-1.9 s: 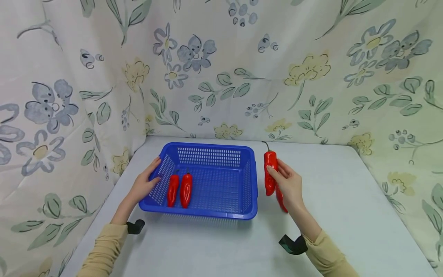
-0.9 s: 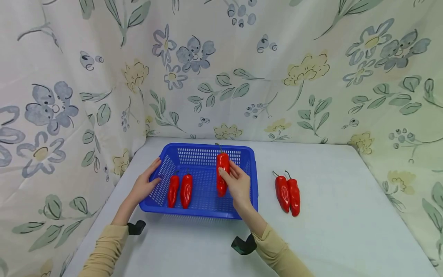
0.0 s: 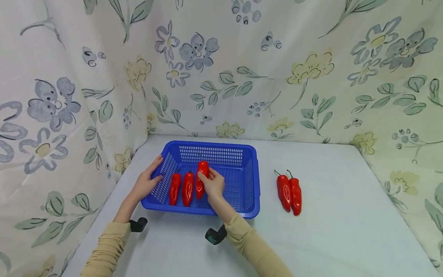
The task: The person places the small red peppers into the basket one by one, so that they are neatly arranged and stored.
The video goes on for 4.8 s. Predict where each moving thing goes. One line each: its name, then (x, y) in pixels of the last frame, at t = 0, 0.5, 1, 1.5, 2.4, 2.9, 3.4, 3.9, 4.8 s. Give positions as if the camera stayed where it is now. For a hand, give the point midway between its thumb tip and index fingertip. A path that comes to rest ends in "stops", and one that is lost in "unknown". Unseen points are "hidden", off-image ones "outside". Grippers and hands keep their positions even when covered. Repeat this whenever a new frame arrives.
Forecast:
small red pepper: (201, 179) (199, 184) (198, 188) stops
right hand: (204, 172) (201, 177) (199, 181) (199, 182) (202, 173) (204, 173) (213, 170) (234, 169) (297, 174)

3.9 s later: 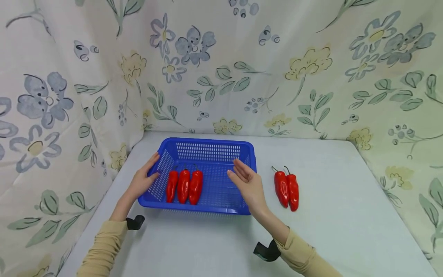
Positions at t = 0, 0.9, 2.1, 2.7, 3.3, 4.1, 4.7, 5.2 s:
small red pepper: (293, 192) (293, 192) (293, 192) (292, 192) (293, 191) (303, 183) (297, 174) (279, 168)
right hand: (232, 166) (295, 170) (299, 185) (296, 187) (297, 187) (309, 177) (304, 167) (284, 162)

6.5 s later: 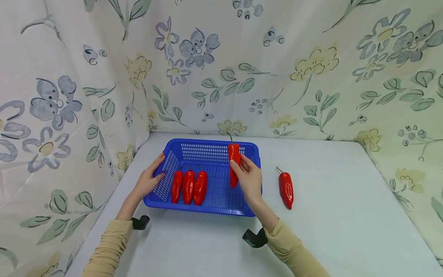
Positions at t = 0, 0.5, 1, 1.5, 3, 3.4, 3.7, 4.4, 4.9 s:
small red pepper: (234, 165) (222, 171) (216, 174) (211, 179) (210, 188) stops
right hand: (237, 158) (223, 163) (216, 168) (211, 174) (212, 176) (207, 172) (208, 173) (222, 174) (235, 173)

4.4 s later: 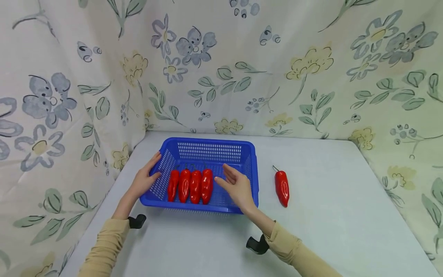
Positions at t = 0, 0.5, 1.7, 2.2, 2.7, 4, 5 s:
small red pepper: (282, 188) (282, 188) (282, 188) (282, 188) (282, 188) (281, 187) (284, 177)
right hand: (219, 172) (232, 171) (278, 169) (290, 172) (290, 177) (285, 185) (289, 174)

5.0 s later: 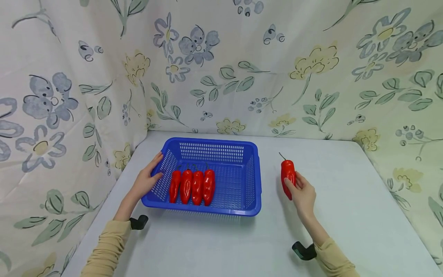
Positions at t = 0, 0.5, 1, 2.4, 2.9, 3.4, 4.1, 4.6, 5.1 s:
small red pepper: (288, 178) (291, 170) (285, 165) (240, 155) (232, 165) (224, 171) (221, 178) (220, 181) (220, 184)
right hand: (292, 175) (297, 166) (291, 162) (244, 152) (235, 162) (227, 168) (223, 175) (221, 179) (221, 181)

